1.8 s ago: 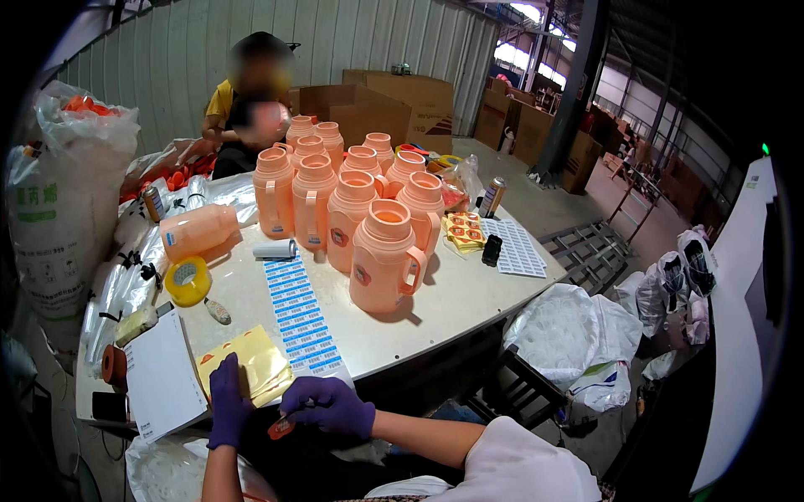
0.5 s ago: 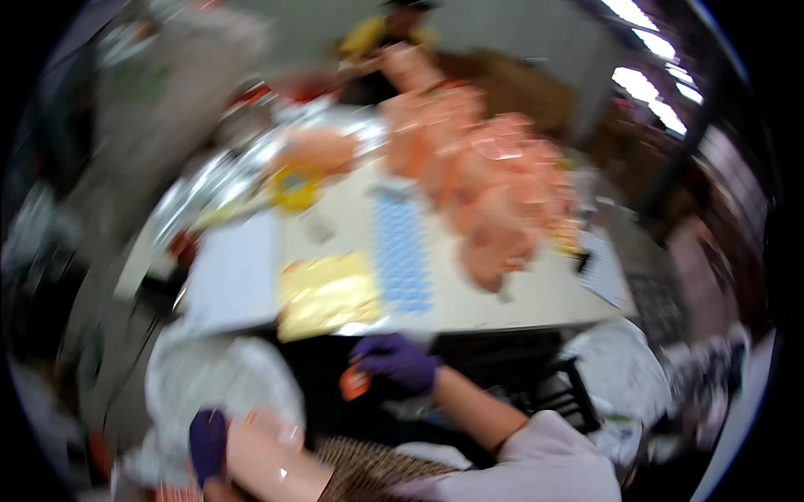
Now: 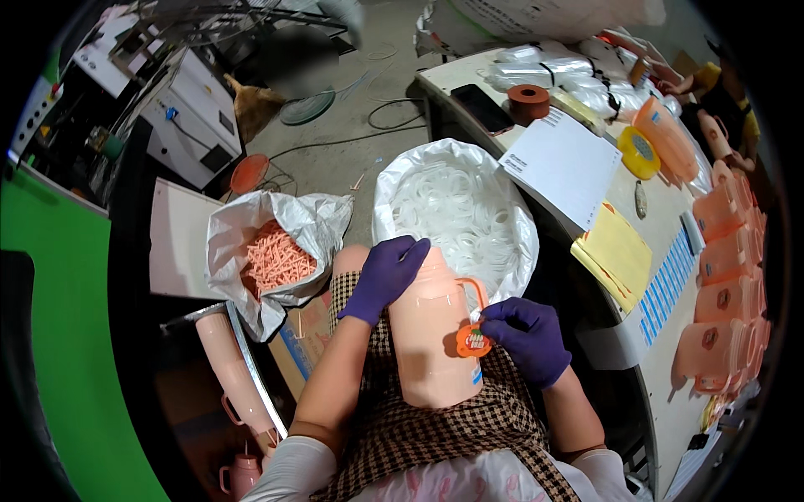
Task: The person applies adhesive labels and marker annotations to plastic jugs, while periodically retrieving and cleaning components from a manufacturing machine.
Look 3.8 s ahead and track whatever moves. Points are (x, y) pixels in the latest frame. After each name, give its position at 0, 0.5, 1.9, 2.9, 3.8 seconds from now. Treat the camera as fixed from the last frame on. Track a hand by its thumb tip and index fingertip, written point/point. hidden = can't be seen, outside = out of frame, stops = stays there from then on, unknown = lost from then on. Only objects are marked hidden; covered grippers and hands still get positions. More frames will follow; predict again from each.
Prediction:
pink plastic jug: (431, 333) (453, 346) (427, 326) (445, 327) (453, 326)
orange flower sticker: (474, 340) (464, 335) (429, 338) (479, 332) hidden
left hand: (425, 245)/(414, 261) (474, 247)/(461, 251) (397, 260)/(409, 248) (440, 255)/(447, 244) (462, 252)/(451, 238)
right hand: (484, 330)/(481, 321) (473, 322)/(470, 315) (491, 324)/(482, 299) (554, 193)/(551, 175) (545, 203)/(543, 189)

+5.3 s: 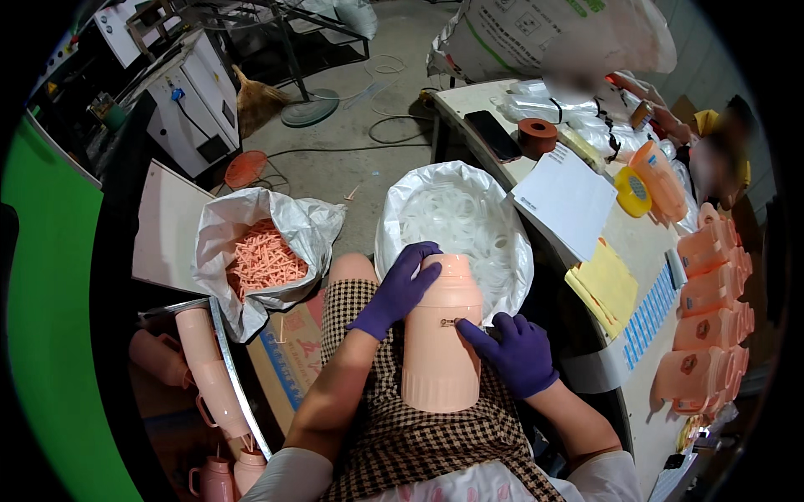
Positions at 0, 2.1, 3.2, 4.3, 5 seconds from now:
pink plastic jug: (442, 336) hidden hidden (693, 189) (693, 189)
pink plastic jug: hidden (252, 437) (312, 358) (298, 288) (307, 316)
pink plastic sprue: hidden hidden (344, 379) (315, 287) hidden
left hand: (439, 274)/(439, 252) (259, 424)/(249, 417) (352, 375)/(319, 329) (312, 289)/(266, 262) (323, 341)/(284, 302)
right hand: (490, 341)/(462, 321) (517, 344)/(521, 318) (337, 362)/(322, 347) (351, 337)/(332, 311) (464, 246)/(475, 245)

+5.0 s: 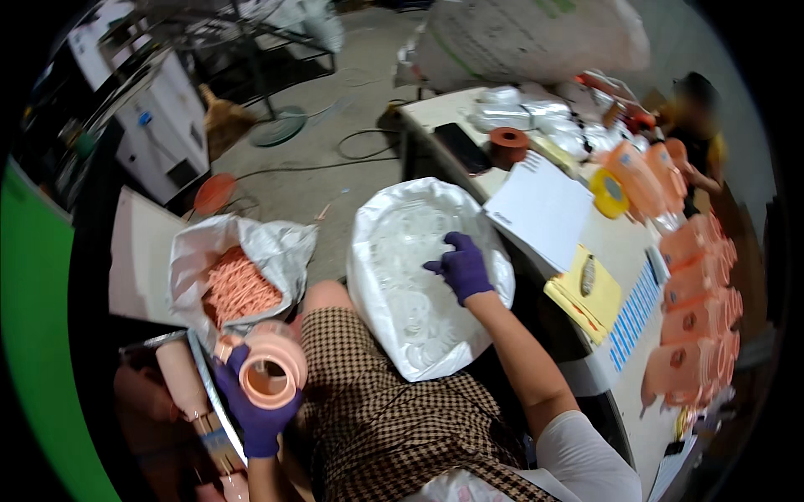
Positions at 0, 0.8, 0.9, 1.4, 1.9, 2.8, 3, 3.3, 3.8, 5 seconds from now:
pink plastic jug: (271, 360) (274, 349) (275, 346) (278, 347) (295, 319) (419, 335) (421, 336) (417, 337) (416, 374) (422, 354)
small blue label: hidden hidden hidden hidden hidden hidden (574, 347) (439, 287) hidden hidden
left hand: (291, 383)/(245, 349) (350, 375)/(321, 330) (352, 371)/(323, 327) (357, 366)/(327, 328) (372, 354)/(356, 312) (382, 372)/(419, 401) (397, 395)/(429, 405) (399, 400)/(423, 406) (245, 333)/(286, 297) (360, 300)/(367, 280)
right hand: (428, 269)/(439, 267) (329, 376)/(315, 369) (327, 374)/(317, 365) (329, 373)/(329, 365) (350, 361)/(347, 352) (603, 362)/(611, 359) (575, 349)/(580, 347) (440, 295)/(448, 284) (568, 297)/(584, 276) (574, 427)/(574, 431)

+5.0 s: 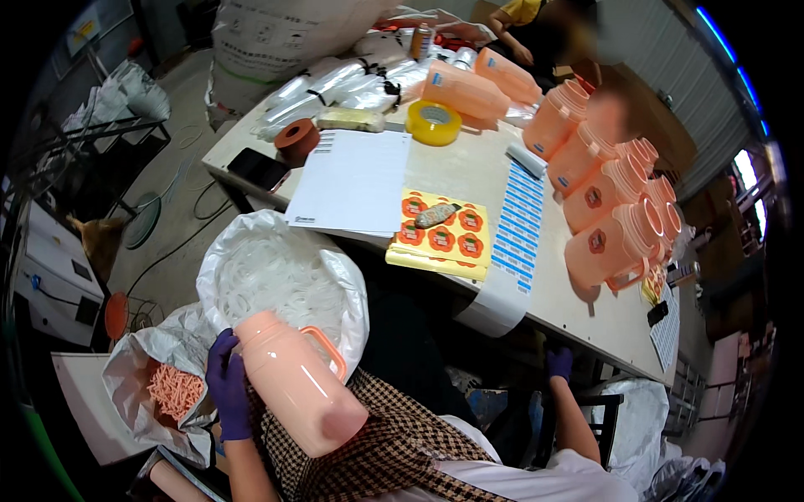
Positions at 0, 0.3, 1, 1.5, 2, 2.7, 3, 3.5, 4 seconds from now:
orange flower sticker: (470, 246) (470, 246) (470, 246) hidden hidden (328, 376) stops
small knife with wrapped handle: (436, 215) (436, 215) (483, 214) (442, 116) stops
left hand: (239, 356)/(236, 336) (219, 357)/(208, 332) (418, 329)/(429, 295) (443, 276)/(447, 245) (445, 274)/(449, 248) (320, 458)/(322, 441) (312, 438)/(314, 420) (331, 400)/(325, 373) (339, 269)/(333, 235)
right hand: (543, 350)/(546, 353) (501, 378)/(500, 366) (478, 231)/(475, 202) (467, 241)/(467, 228) (531, 179)/(527, 163) (355, 388)/(344, 379) (357, 387)/(342, 379) (389, 364)/(369, 343) (344, 163)/(347, 162)

